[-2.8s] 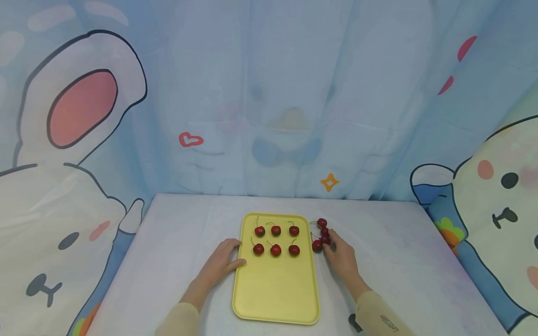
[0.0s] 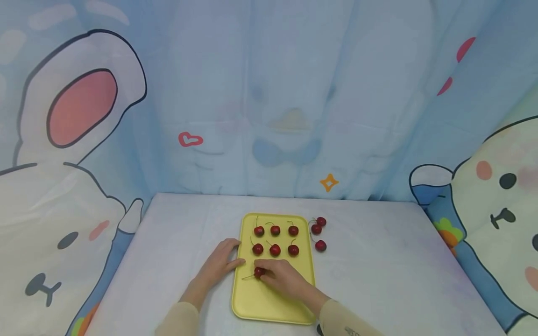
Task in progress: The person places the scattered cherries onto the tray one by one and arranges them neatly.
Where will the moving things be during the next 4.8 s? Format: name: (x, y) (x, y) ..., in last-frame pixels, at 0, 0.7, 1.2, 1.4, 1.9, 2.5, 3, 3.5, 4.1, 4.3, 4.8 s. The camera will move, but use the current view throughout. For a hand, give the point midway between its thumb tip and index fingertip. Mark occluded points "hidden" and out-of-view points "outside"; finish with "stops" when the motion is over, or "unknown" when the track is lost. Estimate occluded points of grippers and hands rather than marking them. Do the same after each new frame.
red cherry with stem: (320, 245) (320, 245) (320, 245) (320, 245) (320, 245) (322, 245) (322, 245) (322, 244) (306, 251) (296, 259) (282, 268)
right hand: (272, 267) (276, 260) (316, 235) (336, 231) (340, 235) (334, 237) (333, 237) (333, 238) (317, 245) (307, 252) (293, 261)

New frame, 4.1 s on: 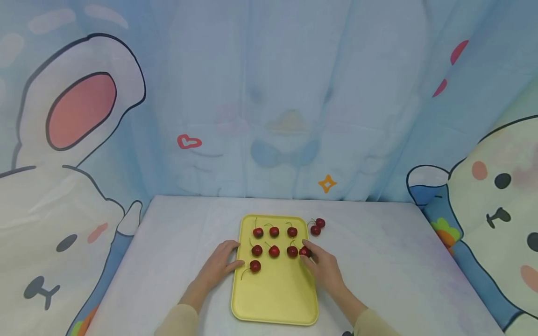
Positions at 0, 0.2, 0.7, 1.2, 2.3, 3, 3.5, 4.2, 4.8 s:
red cherry with stem: (304, 252) (294, 260) (280, 269) stops
red cherry with stem: (315, 231) (315, 231) (315, 231) (315, 231) (315, 231) (315, 231) (316, 229) (319, 232) (309, 248)
right hand: (315, 246) (306, 253) (291, 262) (288, 264) (327, 237) (331, 230) (330, 225) (333, 228) (323, 245)

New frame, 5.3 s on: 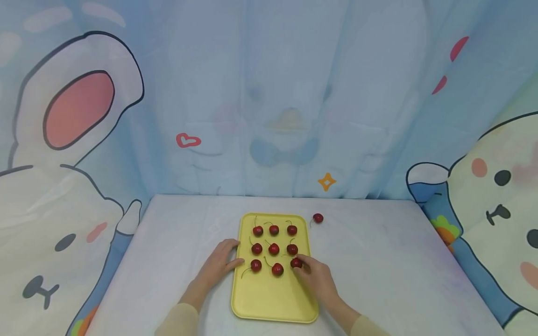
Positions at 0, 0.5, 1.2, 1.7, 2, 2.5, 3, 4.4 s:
red cherry with stem: (318, 217) (318, 217) (318, 217) (318, 217) (318, 217) (319, 217) (310, 222) (255, 288)
right hand: (310, 259) (308, 262) (337, 233) (336, 223) (335, 218) (331, 212) (322, 218) (266, 284)

